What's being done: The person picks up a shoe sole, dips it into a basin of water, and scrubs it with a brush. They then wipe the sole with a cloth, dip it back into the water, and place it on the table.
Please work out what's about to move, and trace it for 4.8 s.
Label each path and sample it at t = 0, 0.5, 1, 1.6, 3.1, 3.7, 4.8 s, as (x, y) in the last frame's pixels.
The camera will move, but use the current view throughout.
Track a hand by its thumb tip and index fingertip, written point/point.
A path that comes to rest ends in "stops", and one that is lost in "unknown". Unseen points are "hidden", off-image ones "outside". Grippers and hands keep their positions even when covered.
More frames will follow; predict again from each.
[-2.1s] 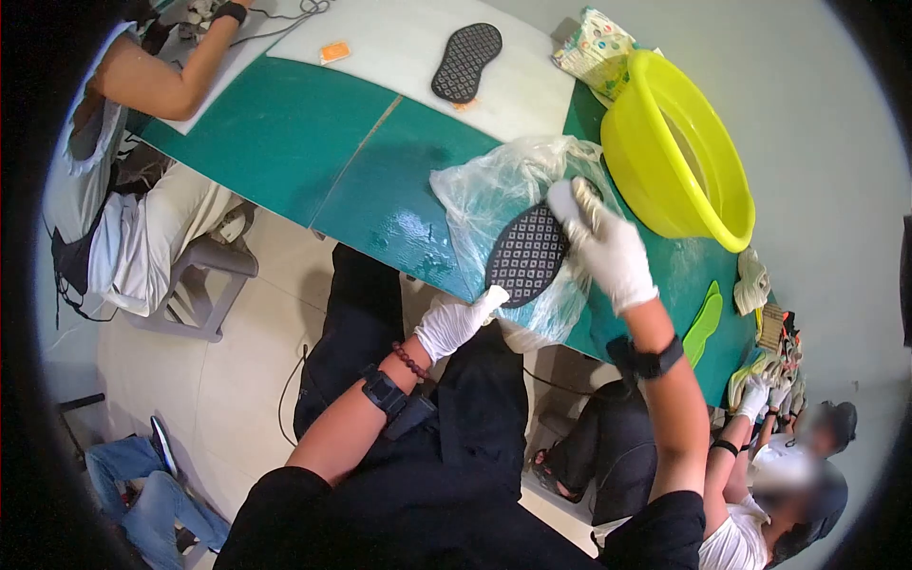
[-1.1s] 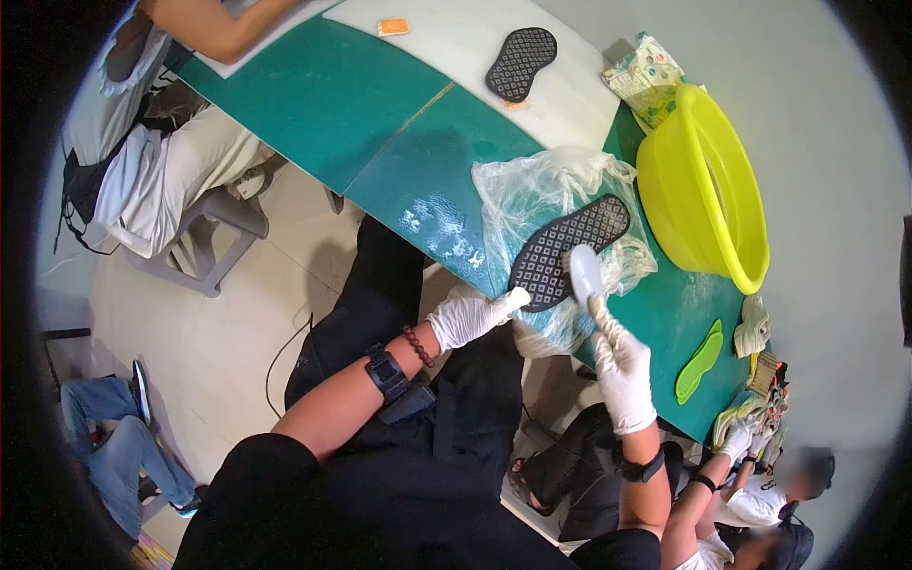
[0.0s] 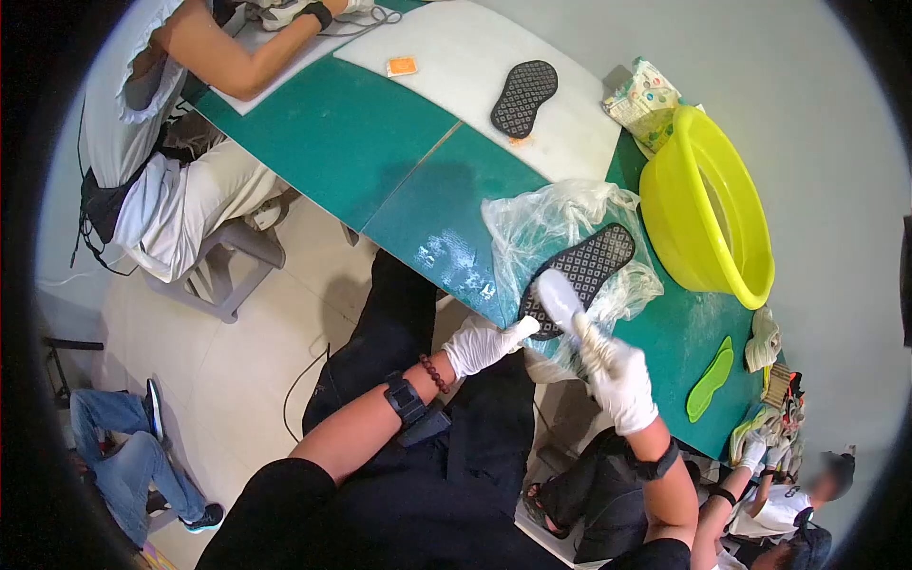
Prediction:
grey long-handled scrub brush: (569, 312) (641, 283) (669, 320) (605, 341) (607, 277) (614, 268) (608, 277)
left hand: (513, 341)/(533, 315) (501, 335)/(523, 313) (526, 328)/(508, 364) (509, 340)/(551, 329) (523, 338)/(543, 330) stops
right hand: (588, 342)/(587, 321) (643, 316)/(649, 291) (654, 354)/(672, 325) (614, 387)/(625, 347) (626, 316)/(622, 293) (624, 306)/(620, 287) (629, 312)/(625, 291)

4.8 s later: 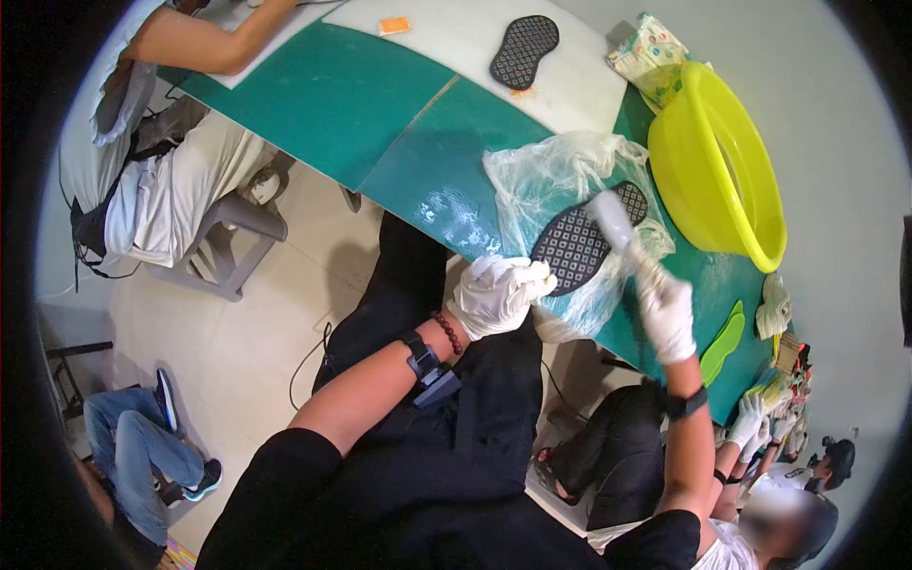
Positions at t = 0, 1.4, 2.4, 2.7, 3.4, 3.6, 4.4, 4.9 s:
black patterned shoe sole: (583, 238) (591, 225) (585, 221) (593, 234) (607, 243) (601, 240) (592, 225) (592, 225)
grey long-handled scrub brush: (620, 235) (604, 251) (611, 312) (593, 306) (561, 280) (557, 301) (541, 295) (549, 299)
left hand: (528, 295)/(553, 285) (526, 295)/(547, 291) (542, 300)/(543, 287) (494, 318)/(499, 321) (486, 350)/(477, 356) (520, 339)/(516, 345) (542, 303)/(576, 261) (564, 305)/(604, 269)
right hand: (642, 273)/(637, 250) (570, 317)/(573, 313) (545, 364)/(554, 362) (514, 367)/(530, 376) (472, 353)/(490, 356) (463, 378)/(479, 373) (461, 371)/(479, 366) (458, 371)/(472, 362)

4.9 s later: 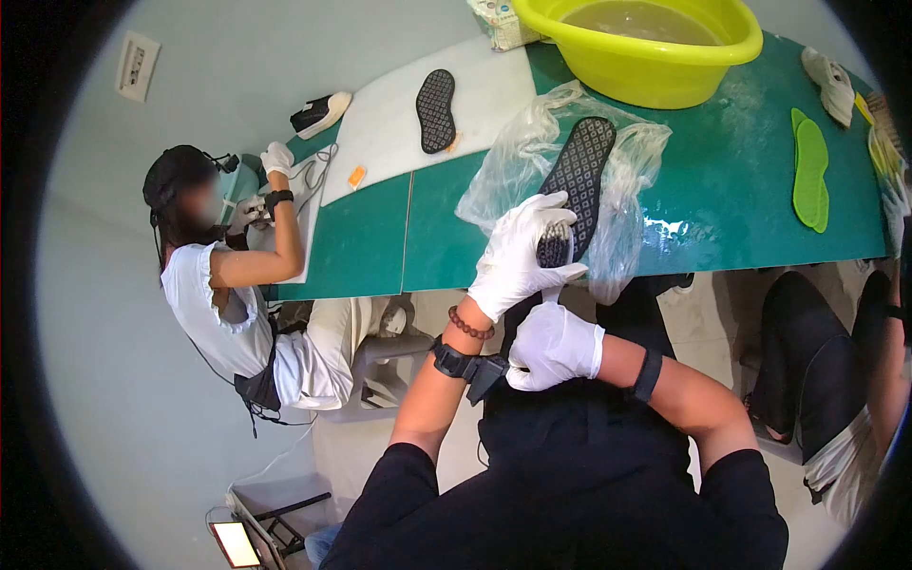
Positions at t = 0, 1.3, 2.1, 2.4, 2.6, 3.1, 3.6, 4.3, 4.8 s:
left hand: (573, 269)/(572, 215) (564, 240)/(563, 214) (566, 233)/(563, 218) (566, 234)/(563, 219) (565, 246)/(563, 213) (547, 266)/(549, 199) (551, 261)/(549, 216) (553, 257)/(549, 219) (554, 252)/(548, 221)
right hand: (515, 373)/(533, 360) (503, 363)/(523, 352) (502, 360)/(522, 350) (503, 361)/(522, 351) (502, 357)/(522, 350) stops

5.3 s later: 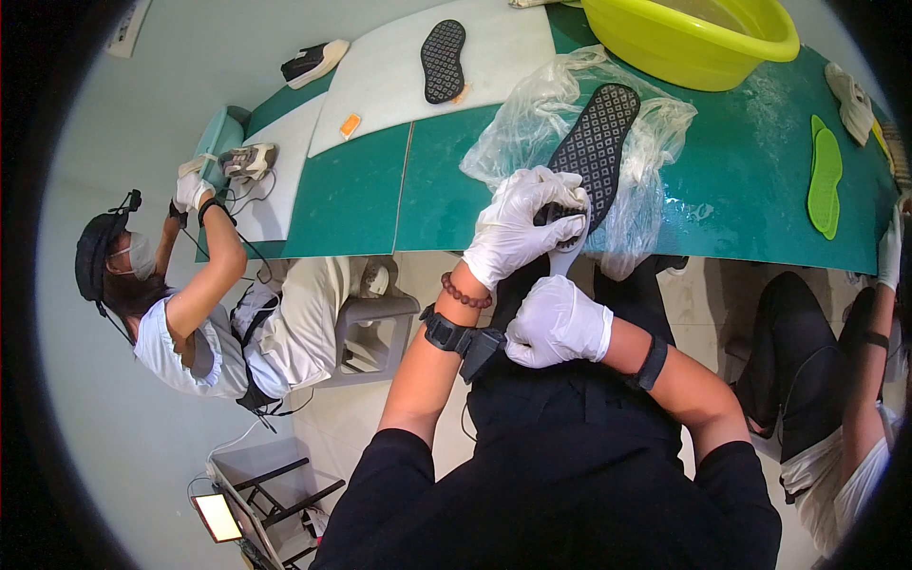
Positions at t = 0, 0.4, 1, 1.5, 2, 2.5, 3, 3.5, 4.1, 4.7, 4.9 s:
grey long-handled scrub brush: (564, 251) (564, 252) (564, 250) (565, 247) (565, 249) (565, 251) (565, 254) (634, 202) (621, 213) (616, 221) (614, 222)
left hand: (576, 227)/(575, 206) (577, 222)/(573, 208) (575, 218)/(569, 192) (588, 249)/(586, 187) (590, 242)/(585, 197) (588, 233)/(584, 200) (584, 225)/(576, 180) (545, 200)/(550, 178) (557, 251)/(571, 230) stops
right hand: (514, 341)/(533, 337) (515, 343)/(533, 337) (517, 340)/(534, 335) (517, 339)/(536, 335) (517, 342)/(534, 339) (517, 345)/(536, 339) (566, 344)/(548, 333) (698, 245)/(703, 226) (647, 287)/(649, 242) (642, 299)/(644, 245) (638, 302)/(639, 249)

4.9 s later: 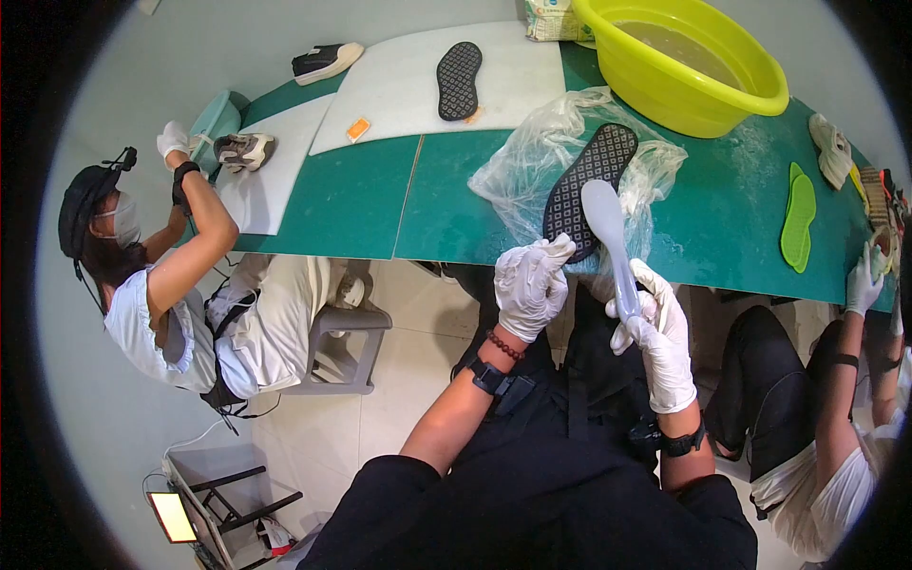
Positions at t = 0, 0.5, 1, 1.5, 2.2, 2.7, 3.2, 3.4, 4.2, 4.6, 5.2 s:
black patterned shoe sole: (583, 190) (585, 188) (584, 189) (586, 189) (586, 189) (585, 192) (589, 186) (583, 191) (592, 191) (596, 188) (605, 185)
grey long-handled scrub brush: (614, 242) (614, 241) (617, 242) (614, 246) (606, 242) (611, 232) (593, 240) (611, 226) (590, 211) (577, 238) (541, 211)
left hand: (553, 267)/(571, 246) (551, 267)/(571, 246) (551, 268)/(571, 249) (551, 268)/(571, 248) (550, 269)/(569, 247) (551, 269)/(570, 247) (551, 271)/(570, 247) (551, 272)/(569, 248) (554, 274)/(570, 251) (555, 278)/(568, 261) (567, 277)/(571, 264)
right hand: (634, 313)/(632, 270) (633, 311)/(620, 294) (637, 312)/(623, 296) (641, 316)/(625, 295) (631, 311)/(610, 299) (636, 314)/(614, 293) (615, 302)/(598, 288) (618, 301)/(599, 285) (616, 243)/(598, 190) (598, 260)/(570, 201) (544, 217)/(541, 198)

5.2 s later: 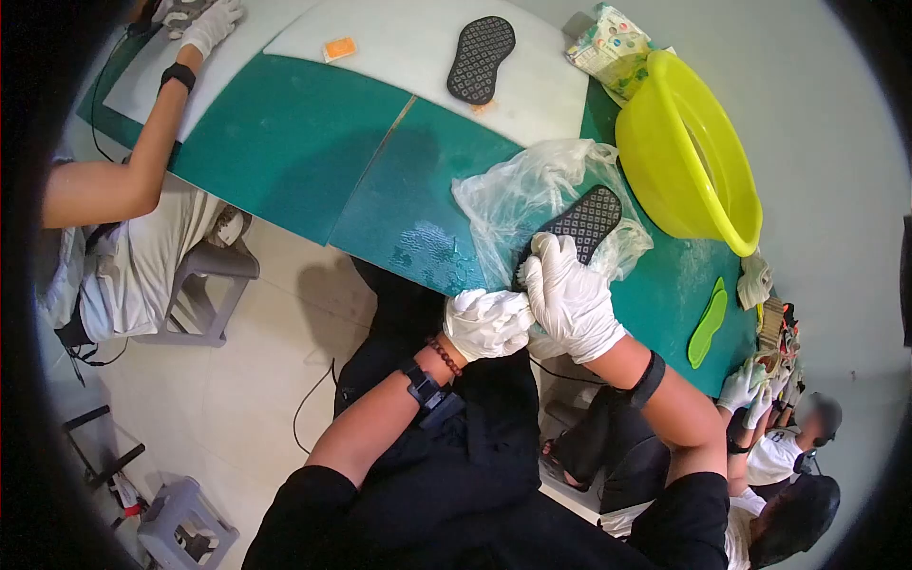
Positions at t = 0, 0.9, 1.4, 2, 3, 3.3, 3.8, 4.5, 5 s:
black patterned shoe sole: (570, 238) (560, 253) (562, 257) (585, 262) (698, 190) (812, 109) (676, 147) (691, 135) hidden
grey long-handled scrub brush: (534, 258) (550, 249) (565, 236) (641, 283) (639, 284) (632, 278) (641, 285) stops
left hand: (523, 326)/(532, 315) (523, 323)/(536, 317) (524, 323)/(535, 318) (520, 323)/(538, 318) (691, 228)/(717, 139) (808, 148)/(811, 76) (669, 130)/(671, 114) (669, 117)/(667, 106) (666, 118)/(665, 102)
right hand: (536, 266)/(539, 244) (559, 225)/(569, 230) (572, 221)/(589, 220) (657, 261)/(652, 266) (665, 270)/(651, 260) (658, 264)/(644, 257) (665, 264)/(650, 267) stops

